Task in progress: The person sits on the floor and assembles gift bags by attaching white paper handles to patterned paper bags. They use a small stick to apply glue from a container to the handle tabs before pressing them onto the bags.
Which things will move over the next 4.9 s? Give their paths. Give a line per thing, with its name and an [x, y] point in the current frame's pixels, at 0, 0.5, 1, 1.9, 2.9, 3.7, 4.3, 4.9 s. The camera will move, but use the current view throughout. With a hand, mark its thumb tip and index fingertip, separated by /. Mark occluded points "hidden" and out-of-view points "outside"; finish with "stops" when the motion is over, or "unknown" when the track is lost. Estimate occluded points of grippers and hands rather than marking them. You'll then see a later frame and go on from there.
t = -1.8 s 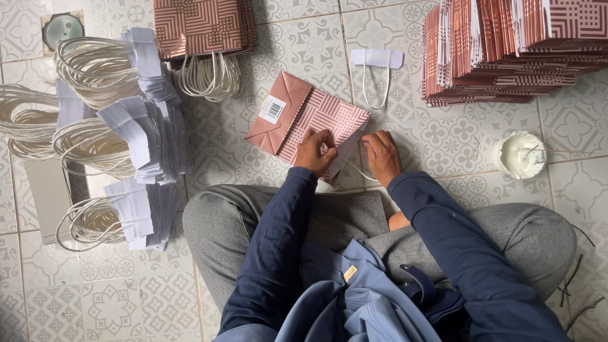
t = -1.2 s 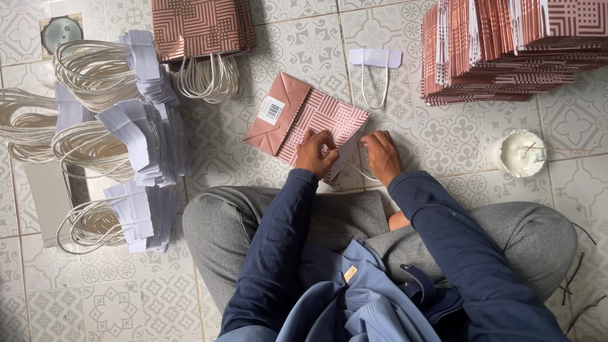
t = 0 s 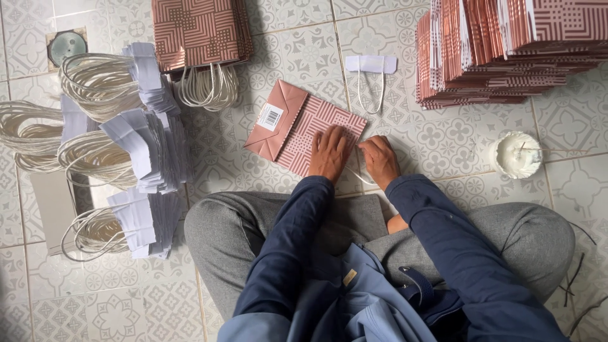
white cord handle with paper tab: [361, 175] [368, 167] [363, 171] [361, 173] [349, 147] [352, 150] [356, 152] [360, 156]
white cord handle with paper tab: [371, 78] [371, 78] [371, 78] [368, 72] [380, 170] [357, 162] stops
left hand: [349, 150]/[344, 143] [356, 151]/[358, 129] [360, 153]/[352, 125] [337, 170]/[340, 149] [324, 158]/[327, 153] [328, 162]/[332, 156] [330, 163]/[333, 158] [333, 162]/[336, 160]
right hand: [364, 146]/[359, 147] [372, 139]/[363, 130] [360, 120]/[356, 109] [349, 90]/[361, 78] [404, 164]/[395, 158] [374, 148]/[370, 143] [371, 147]/[367, 144] [369, 148]/[365, 145]

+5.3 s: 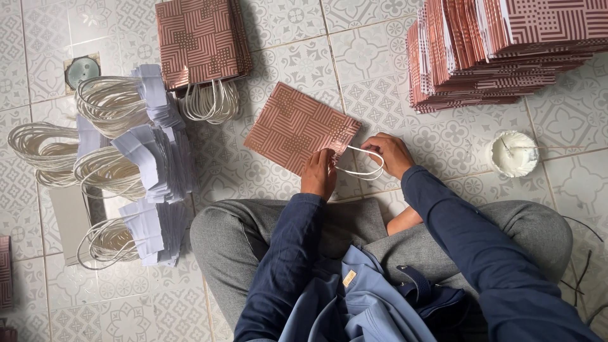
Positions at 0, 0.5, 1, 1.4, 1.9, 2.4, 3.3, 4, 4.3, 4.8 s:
copper patterned paper bag: [301, 131] [302, 131] [302, 130] [298, 129] [290, 129] [300, 136] [198, 21] [204, 43] stops
white cord handle with paper tab: [360, 161] [361, 162] [368, 165] [366, 164] [358, 172] [359, 165] [231, 91] hidden hidden hidden
white cord handle with paper tab: [359, 166] [359, 166] [368, 167] [366, 166] [358, 173] [360, 167] [231, 92] hidden hidden hidden
copper patterned paper bag: [558, 21] [558, 21] [558, 21] [558, 21] [558, 21] [558, 21] [558, 21] [558, 21] [558, 21] outside
left hand: [332, 171]/[333, 156] [335, 172]/[334, 152] [359, 138]/[357, 118] [356, 137]/[354, 115] [351, 143]/[348, 119] [309, 155]/[277, 155] [196, 64]/[173, 40] [272, 46]/[250, 14] [460, 31]/outside [490, 59]/[513, 20]
right hand: [367, 152]/[364, 149] [368, 153]/[364, 149] [370, 154]/[364, 148] [382, 137]/[373, 134] [322, 137]/[326, 108] [352, 124]/[351, 111] [245, 50]/[252, 27] [276, 41]/[283, 4] outside outside

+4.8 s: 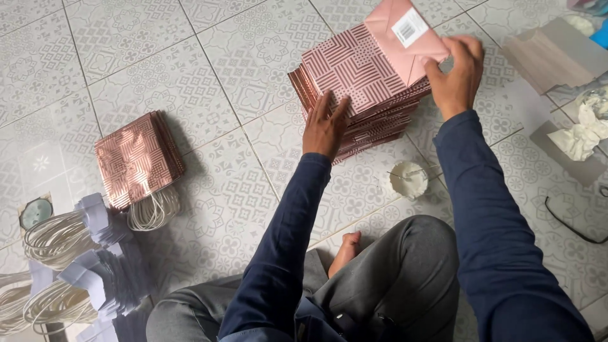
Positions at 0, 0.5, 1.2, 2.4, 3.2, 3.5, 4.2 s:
copper patterned paper bag: [374, 57] [366, 44] [247, 214] [238, 224] stops
white cord handle with paper tab: hidden hidden hidden outside outside [191, 240] [320, 187]
white cord handle with paper tab: hidden hidden hidden outside outside [192, 244] [319, 190]
left hand: [346, 122]/[347, 95] [322, 107]/[308, 83] [231, 235]/[217, 244] outside outside [170, 282]/[167, 272] [328, 211]/[317, 191]
right hand: [430, 58]/[444, 43] [369, 60]/[379, 39] [245, 187]/[230, 177] outside/[119, 322] outside/[98, 328] [216, 227]/[207, 215] [449, 160]/[463, 142]

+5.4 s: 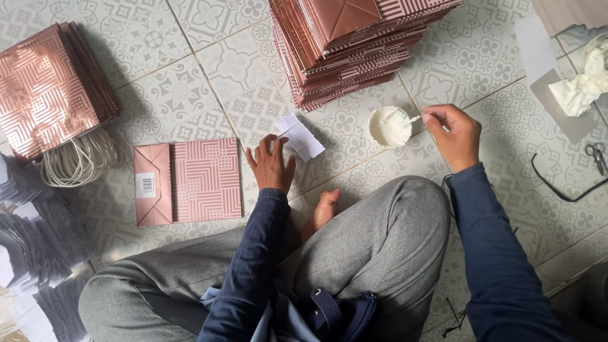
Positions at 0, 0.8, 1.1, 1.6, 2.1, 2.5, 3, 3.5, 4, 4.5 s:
small glue applicator stick: [419, 118] [421, 149] [419, 138] [425, 127] [301, 127] [299, 128] [288, 115] [307, 135] [303, 140] [392, 120]
right hand: [426, 116]/[424, 109] [439, 156]/[440, 152] [436, 138]/[438, 134] [448, 128]/[452, 128] [310, 116]/[304, 111] [306, 120]/[302, 115] [298, 110]/[293, 107] [308, 125]/[307, 123] [304, 133]/[303, 132] [417, 116]/[415, 112]

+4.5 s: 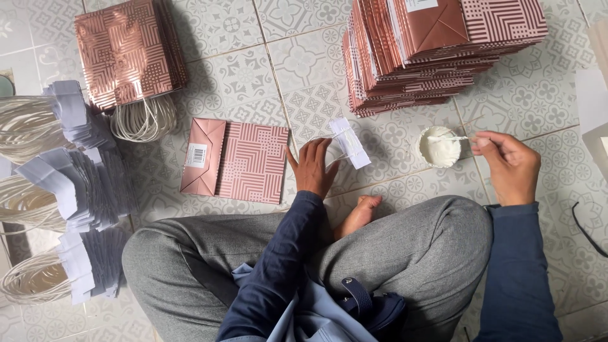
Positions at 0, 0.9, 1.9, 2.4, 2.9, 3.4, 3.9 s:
white cord handle with paper tab: [339, 146] [292, 108] [291, 113] stops
white cord handle with paper tab: [339, 149] [339, 145] [339, 148] [339, 149] [339, 150] [338, 154] [365, 155]
small glue applicator stick: [453, 139] [355, 124] [345, 120] [437, 135] [448, 164] [453, 161] hidden
left hand: [337, 161]/[330, 141] [301, 126]/[286, 103] [335, 167]/[331, 140] [337, 164]/[330, 139] [337, 167]/[332, 141] [339, 169]/[331, 142] [368, 176]/[355, 146]
right hand: [481, 139]/[478, 135] [364, 118]/[360, 112] [352, 116]/[347, 115] [461, 141]/[459, 134] [464, 168]/[465, 164] [473, 156]/[466, 152] [369, 172]/[360, 145]

